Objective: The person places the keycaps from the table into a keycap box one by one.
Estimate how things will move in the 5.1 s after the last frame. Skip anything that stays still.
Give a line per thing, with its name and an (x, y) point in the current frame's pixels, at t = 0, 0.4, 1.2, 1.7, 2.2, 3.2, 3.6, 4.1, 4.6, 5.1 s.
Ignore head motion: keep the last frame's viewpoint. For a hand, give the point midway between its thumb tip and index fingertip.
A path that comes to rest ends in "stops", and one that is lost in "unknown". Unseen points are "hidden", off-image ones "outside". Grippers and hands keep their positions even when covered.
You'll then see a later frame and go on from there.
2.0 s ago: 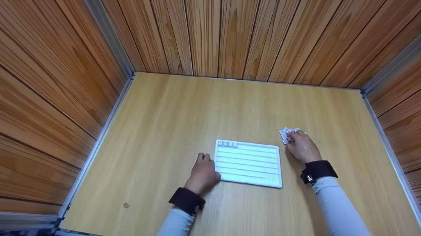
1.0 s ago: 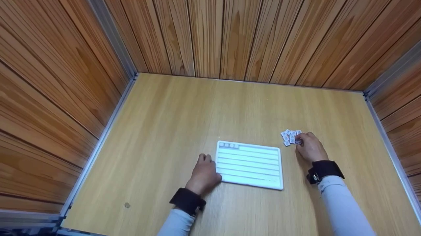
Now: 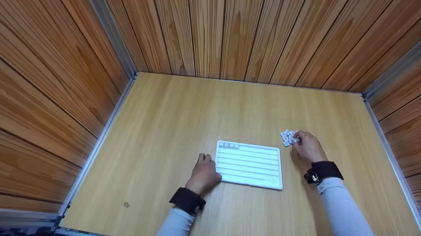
small white keycap: (296, 140) (290, 139) (274, 143) (260, 143) (249, 144) (240, 146) stops
right hand: (298, 142) (293, 141) (276, 143) (262, 144) (251, 145) (242, 148) (243, 147) (251, 146) (270, 144) (282, 144)

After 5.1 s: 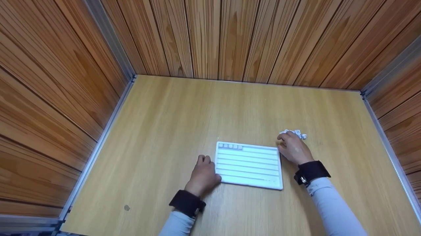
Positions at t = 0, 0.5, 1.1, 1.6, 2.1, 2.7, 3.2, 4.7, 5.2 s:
small white keycap: (286, 143) (286, 143) (286, 143) (286, 143) (286, 140) (282, 139) (274, 143) (249, 147) (245, 148)
right hand: (281, 144) (287, 144) (288, 144) (286, 145) (287, 142) (284, 140) (276, 143) (251, 148) (248, 149)

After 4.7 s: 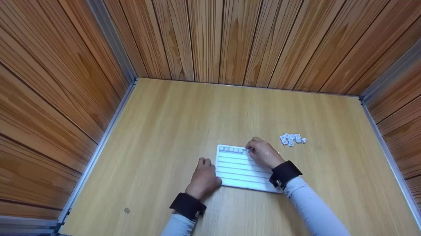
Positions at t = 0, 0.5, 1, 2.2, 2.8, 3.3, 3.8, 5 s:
right hand: (251, 151) (248, 152) (248, 152) (261, 147) (280, 144) (291, 144) (292, 144) (285, 145)

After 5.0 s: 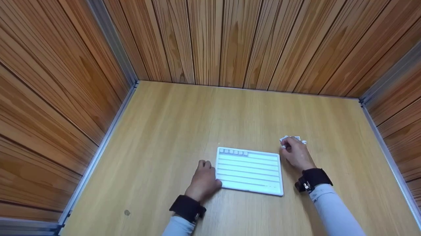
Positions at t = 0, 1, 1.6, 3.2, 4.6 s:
small white keycap: (284, 146) (275, 147) (264, 150) hidden (250, 154)
right hand: (285, 147) (276, 149) (265, 150) unknown

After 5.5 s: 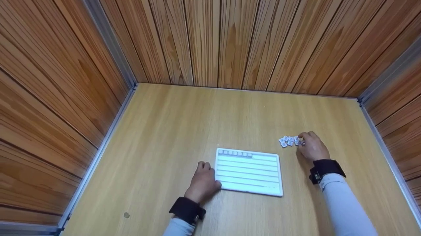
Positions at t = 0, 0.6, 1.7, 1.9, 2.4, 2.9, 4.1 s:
small white keycap: (303, 142) (303, 143) (283, 140) (278, 143) (267, 148) (260, 152) (254, 156)
right hand: (302, 142) (305, 144) (285, 141) (279, 144) (268, 150) (262, 153) (255, 157)

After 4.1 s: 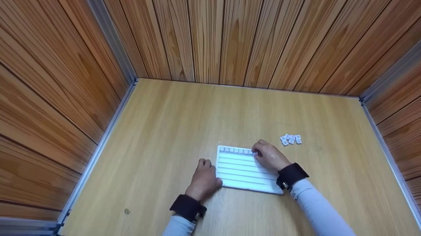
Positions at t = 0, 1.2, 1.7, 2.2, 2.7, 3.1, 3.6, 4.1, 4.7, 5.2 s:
right hand: (256, 155) (263, 150) (272, 149) (279, 149) (289, 147) (295, 145) (300, 143) stops

